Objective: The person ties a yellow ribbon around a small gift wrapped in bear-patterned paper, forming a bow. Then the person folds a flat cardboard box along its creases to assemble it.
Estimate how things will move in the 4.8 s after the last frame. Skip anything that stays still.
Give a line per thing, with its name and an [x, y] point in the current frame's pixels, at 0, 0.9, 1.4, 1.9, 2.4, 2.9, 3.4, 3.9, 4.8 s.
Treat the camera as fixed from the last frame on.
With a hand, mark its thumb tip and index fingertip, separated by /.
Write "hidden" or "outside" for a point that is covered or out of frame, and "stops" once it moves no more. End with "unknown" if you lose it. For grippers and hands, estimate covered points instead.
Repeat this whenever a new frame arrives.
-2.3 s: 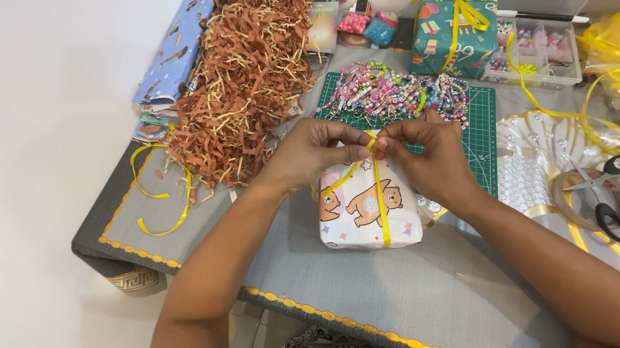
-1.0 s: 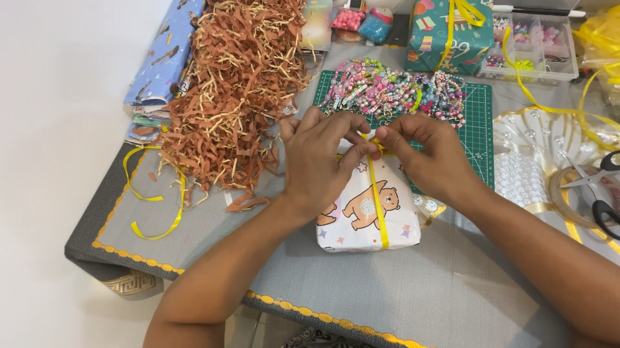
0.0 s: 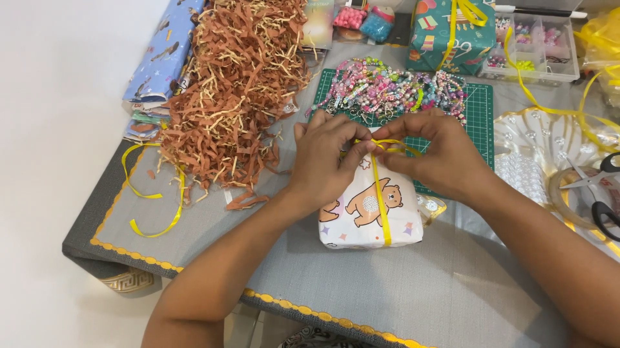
left hand: [373, 142]/[369, 144] [371, 139]/[367, 144] [373, 138]/[375, 142] [367, 140]/[371, 144] [368, 137]/[370, 144] [353, 131]/[351, 137] [349, 126]/[347, 133] [350, 130]/[349, 135] [358, 141]/[357, 126]
right hand: [380, 156]/[377, 139] [388, 145]/[382, 139] [378, 159]/[382, 148] [379, 121]/[389, 147] [372, 134]/[379, 142] [379, 146]/[378, 148] [398, 161]/[397, 155] [408, 171]/[410, 164] [395, 151]/[395, 146]

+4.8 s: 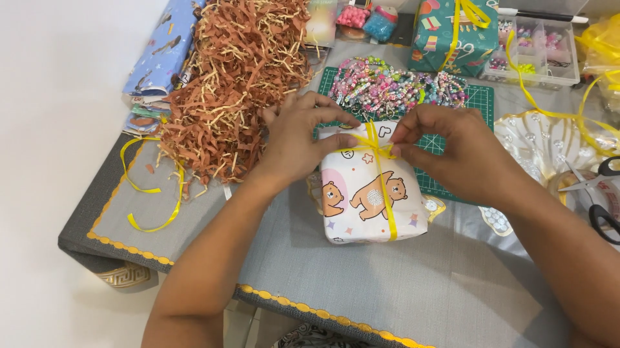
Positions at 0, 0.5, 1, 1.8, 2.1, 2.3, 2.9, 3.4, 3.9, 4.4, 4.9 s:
gift wrapped in bear-patterned paper: [372, 184] [370, 185] [364, 190] [359, 196] [359, 196] [358, 196] [358, 196] [358, 195] [359, 194] [357, 195] [352, 197]
yellow ribbon: [375, 148] [371, 151] [373, 158] [375, 170] [375, 170] [374, 170] [376, 168] [374, 163] [375, 161] [372, 160] [367, 162]
left hand: [360, 139]/[359, 124] [354, 131]/[351, 133] [355, 166]/[330, 120] [371, 158]/[380, 156] [374, 159]/[376, 161] [374, 159]/[375, 163] [376, 158]/[378, 158] [360, 133]/[363, 109] [363, 127]/[363, 135] [364, 131]/[356, 133] [359, 131]/[351, 135]
right hand: [397, 150]/[398, 145] [389, 169]/[389, 164] [391, 143]/[389, 131] [388, 142]/[386, 143] [385, 142]/[385, 143] [386, 142]/[387, 141] [385, 143]/[387, 136] [387, 198]/[389, 172] [388, 193]/[387, 184] [380, 179]/[373, 176] [370, 177]/[376, 179]

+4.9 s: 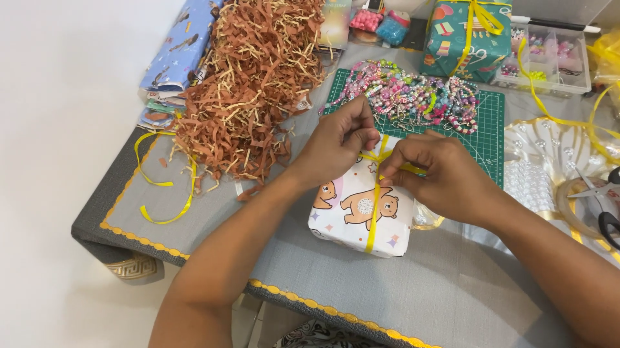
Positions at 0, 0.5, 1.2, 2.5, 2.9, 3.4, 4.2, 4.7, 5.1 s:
gift wrapped in bear-patterned paper: [364, 195] [365, 192] [366, 199] [467, 138] [488, 133] [466, 142] [400, 220] [396, 230] [401, 198]
yellow ribbon: [380, 161] [378, 161] [379, 165] [485, 119] [510, 115] [476, 139] [394, 197] [384, 203] [397, 177]
left hand: [372, 131]/[365, 134] [362, 105]/[361, 87] [339, 184]/[325, 192] [426, 197]/[373, 119] [435, 218]/[369, 106] [427, 223]/[423, 154] [387, 130]/[411, 128] [389, 135]/[391, 139] [360, 103]/[374, 109]
right hand: [382, 176]/[388, 179] [411, 206]/[439, 201] [419, 254]/[412, 206] [451, 208]/[471, 147] [472, 203]/[484, 147] [453, 212]/[476, 154] [457, 243]/[429, 194] [458, 238]/[423, 197] [461, 229]/[434, 189]

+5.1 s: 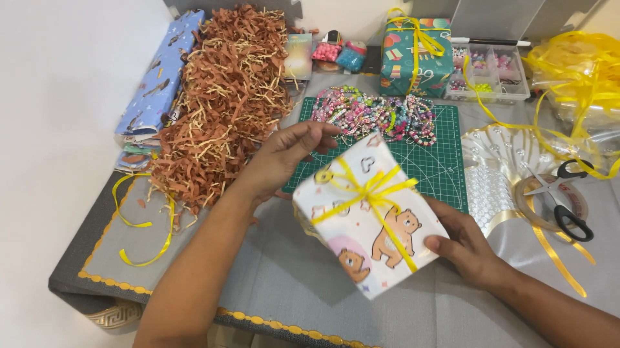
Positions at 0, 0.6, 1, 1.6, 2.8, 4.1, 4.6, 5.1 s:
gift wrapped in bear-patterned paper: [370, 215] [379, 161] [393, 151] [406, 140] [422, 24] stops
yellow ribbon: [365, 194] [386, 136] [403, 126] [419, 109] outside stops
left hand: [320, 131]/[336, 133] [374, 188]/[360, 150] [362, 216]/[334, 136] [378, 216]/[330, 133] [358, 175]/[348, 154] stops
right hand: [429, 238]/[403, 202] [424, 216]/[431, 160] [426, 211]/[436, 161] [440, 198]/[446, 161] [454, 25]/[449, 46] [443, 67]/[442, 32] [450, 54]/[444, 21] [449, 71]/[445, 8]

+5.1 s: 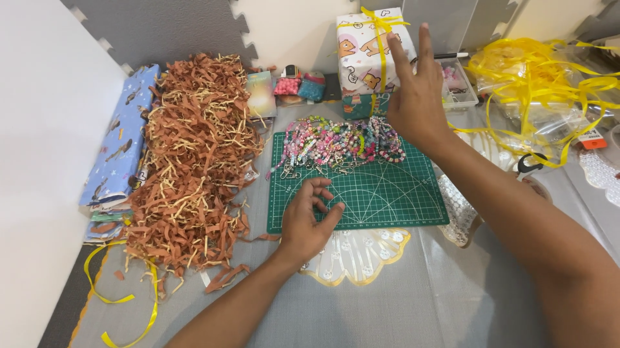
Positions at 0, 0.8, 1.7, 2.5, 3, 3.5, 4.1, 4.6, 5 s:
gift wrapped in bear-patterned paper: [374, 51] [377, 74] stops
yellow ribbon: [377, 24] [380, 85] stops
flat brown cardboard box: hidden hidden outside outside outside outside [385, 246] [432, 260] [420, 251]
left hand: [342, 204]/[330, 184] [342, 205]/[331, 184] [336, 205]/[327, 186] [338, 212]/[331, 194] [343, 211]/[336, 193] [313, 185]/[325, 185] [272, 209]/[269, 177] [304, 212]/[295, 184] [271, 216]/[288, 193]
right hand: [406, 90]/[390, 37] [372, 93]/[378, 51] [607, 105]/[613, 97] outside unknown

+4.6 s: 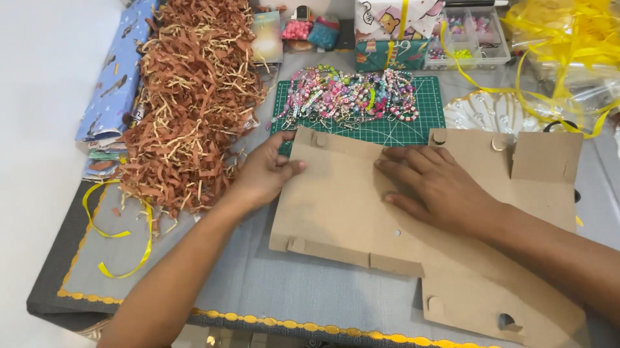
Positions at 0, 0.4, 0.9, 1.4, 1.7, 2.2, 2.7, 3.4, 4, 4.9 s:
flat brown cardboard box: [431, 222] [419, 212] [386, 186] [367, 176] [367, 171] [365, 183] [368, 194] [359, 162] [345, 146] [346, 141]
left hand: [303, 167]/[298, 137] [269, 167]/[288, 144] [260, 163]/[274, 164] [259, 155]/[274, 151] [339, 231]/[348, 205] [321, 205]/[327, 207] [260, 148]/[233, 123] [306, 199]/[308, 176] [323, 250]/[338, 235] [356, 258]/[365, 204]
right hand: [387, 196]/[380, 166] [386, 196]/[374, 161] [419, 153]/[424, 130] [439, 148]/[450, 132] [432, 143]/[448, 102] [448, 143]/[452, 119] [437, 160]/[456, 162] [431, 149]/[451, 122] [424, 236]/[389, 193] [397, 206]/[375, 199]

